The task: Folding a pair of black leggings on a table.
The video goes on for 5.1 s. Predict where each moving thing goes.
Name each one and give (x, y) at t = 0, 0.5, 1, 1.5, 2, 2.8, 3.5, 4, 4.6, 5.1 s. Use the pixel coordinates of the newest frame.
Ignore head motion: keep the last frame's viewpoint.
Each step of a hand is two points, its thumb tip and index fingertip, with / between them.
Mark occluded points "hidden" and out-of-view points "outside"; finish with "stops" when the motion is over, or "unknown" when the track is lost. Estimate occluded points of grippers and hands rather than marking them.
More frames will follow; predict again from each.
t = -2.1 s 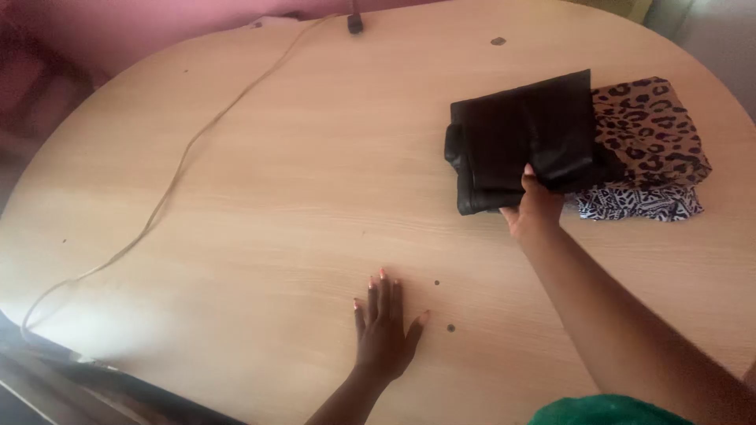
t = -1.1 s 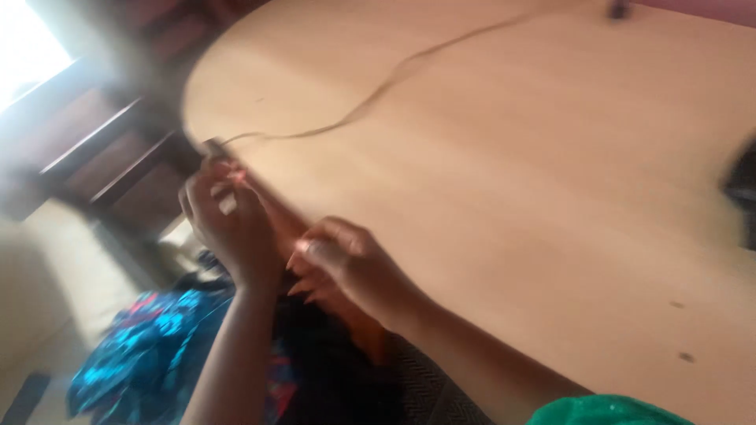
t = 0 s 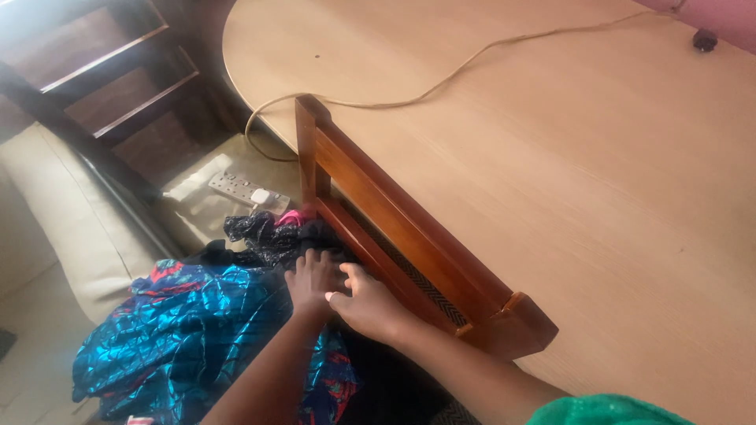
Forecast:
black leggings: (366, 360) (366, 360) (366, 360) (366, 342) (364, 335) (302, 257) (283, 234) (274, 253) (297, 287) (295, 290)
left hand: (342, 276)/(328, 259) (351, 263)/(335, 254) (332, 272)/(322, 267) (348, 264)/(324, 254) (332, 259)/(324, 266) (291, 294)/(302, 282) (262, 276)/(309, 293) (261, 233)/(294, 229) (271, 264)/(281, 279) (277, 289)/(277, 303)
right hand: (330, 296)/(347, 264) (338, 272)/(357, 251) (340, 274)/(354, 258) (342, 275)/(352, 260) (349, 270)/(361, 260) (329, 239)/(322, 267) (288, 274)/(303, 260) (298, 274)/(309, 258) (338, 265)/(328, 273) (331, 253)/(336, 261)

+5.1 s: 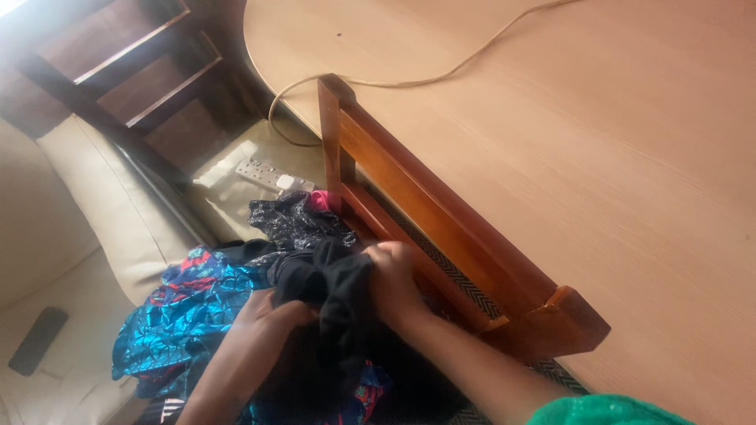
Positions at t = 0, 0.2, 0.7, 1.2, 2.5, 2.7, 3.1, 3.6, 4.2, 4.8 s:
black leggings: (328, 307) (340, 315) (344, 350) (349, 359) (324, 294) (350, 316) (376, 334) (376, 341) (396, 277) (360, 293)
left hand: (310, 305)/(311, 318) (321, 321)/(320, 326) (323, 294)/(325, 323) (293, 253)/(323, 265) (288, 238)/(298, 253) (313, 252)/(319, 284) (353, 297)/(351, 327) (295, 321)/(323, 327) (285, 250)/(299, 244) (288, 257)/(298, 244)
right hand: (360, 260)/(365, 267) (348, 233)/(329, 271) (332, 290)/(339, 299) (321, 308)/(325, 305) (347, 296)/(317, 249) (328, 234)/(317, 257) (301, 259)/(296, 273) (317, 284)/(311, 276) (328, 304)/(325, 306) (345, 233)/(333, 230)

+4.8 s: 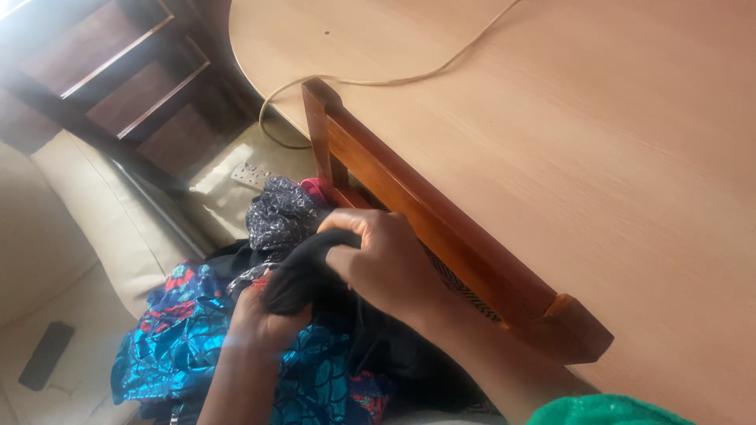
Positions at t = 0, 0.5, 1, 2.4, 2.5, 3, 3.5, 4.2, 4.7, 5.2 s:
black leggings: (354, 307) (350, 308) (363, 349) (424, 359) (419, 331) (441, 252) (735, 196) outside (631, 226) (666, 260)
left hand: (281, 267)/(292, 254) (289, 269)/(314, 277) (338, 307)/(338, 320) (417, 337)/(414, 286) (447, 354)/(442, 324) (385, 90)/(396, 100) outside outside (515, 123)/(475, 145) (552, 205)/(549, 225)
right hand: (329, 255)/(317, 251) (340, 223)/(307, 234) (296, 273)/(292, 278) (408, 178)/(357, 178) (409, 194)/(352, 171) outside/(431, 258) outside/(695, 259) outside outside outside

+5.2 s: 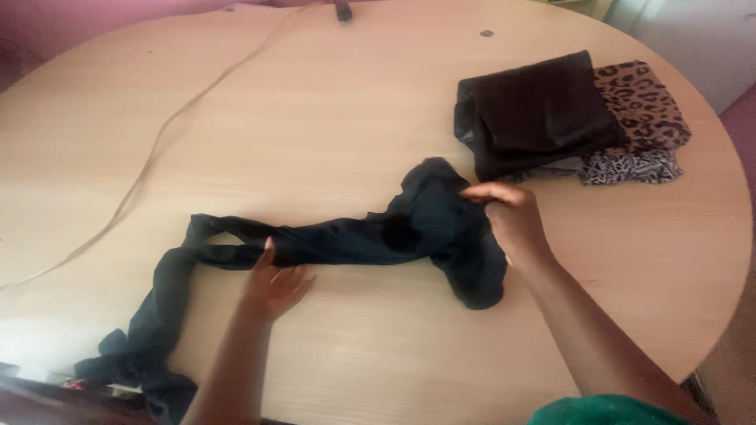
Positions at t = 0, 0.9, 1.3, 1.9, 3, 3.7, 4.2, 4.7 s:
black leggings: (348, 241) (397, 248) (425, 244) (445, 237) (452, 225) (416, 267) (424, 254) (419, 244)
left hand: (268, 242)/(291, 252) (346, 290)/(339, 291) (357, 215)/(356, 217) (467, 143)/(470, 157) (467, 254)/(438, 210) (302, 240)/(286, 246) (261, 203)/(268, 205) (197, 200)/(215, 195)
right hand: (488, 216)/(465, 195) (493, 204)/(491, 212) (498, 180)/(495, 187) (519, 190)/(521, 183) (515, 202)/(542, 182) (499, 247)/(497, 214) (510, 244)/(513, 214) (529, 249)/(534, 215)

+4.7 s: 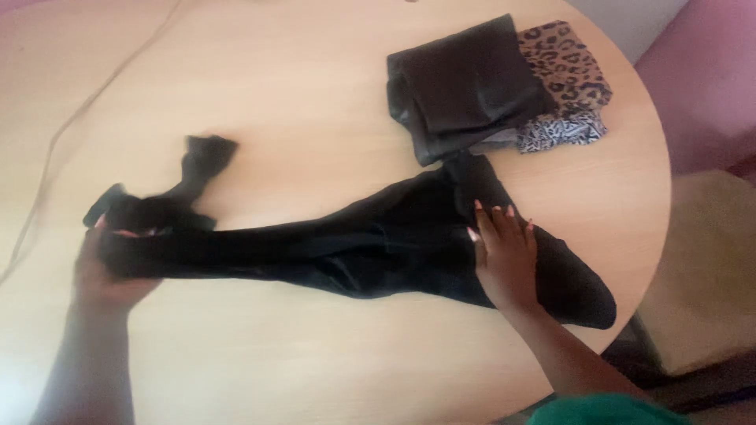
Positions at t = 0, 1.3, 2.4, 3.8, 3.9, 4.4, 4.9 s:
black leggings: (366, 248) (361, 247) (388, 254) (388, 267) (385, 263) (375, 271) (363, 259)
left hand: (87, 236)/(112, 226) (273, 285)/(252, 286) (318, 239)/(300, 215) (347, 257)/(341, 263) (332, 255)/(321, 275) (323, 242)/(328, 242) (294, 222)/(301, 219)
right hand: (478, 238)/(479, 203) (396, 284)/(396, 237) (417, 278)/(410, 248) (524, 215)/(523, 223) (538, 213)/(535, 225) (541, 240)/(521, 245) (518, 271)/(501, 268)

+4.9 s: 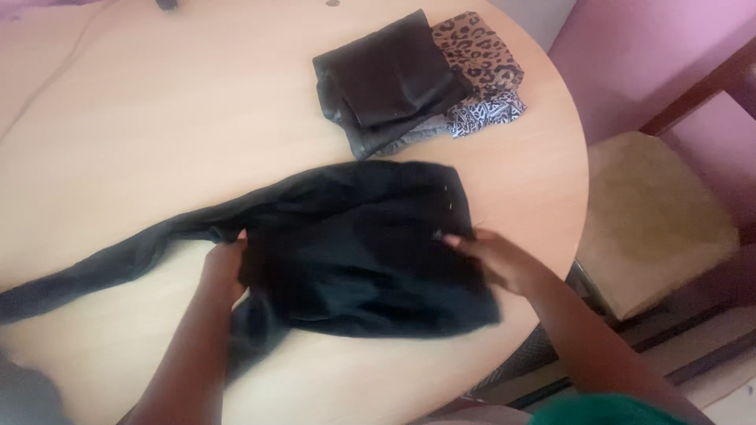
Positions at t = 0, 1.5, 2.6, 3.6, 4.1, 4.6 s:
black leggings: (313, 260) (315, 250) (321, 260) (332, 284) (338, 280) (324, 268)
left hand: (244, 237)/(251, 234) (227, 235)/(237, 234) (83, 258)/(95, 267) (15, 316)/outside (54, 326)/(36, 307) unknown
right hand: (448, 242)/(438, 244) (323, 287)/(318, 247) (256, 279)/(243, 267) (269, 240)/(281, 211) (272, 207)/(277, 192) (260, 255)/(255, 214)

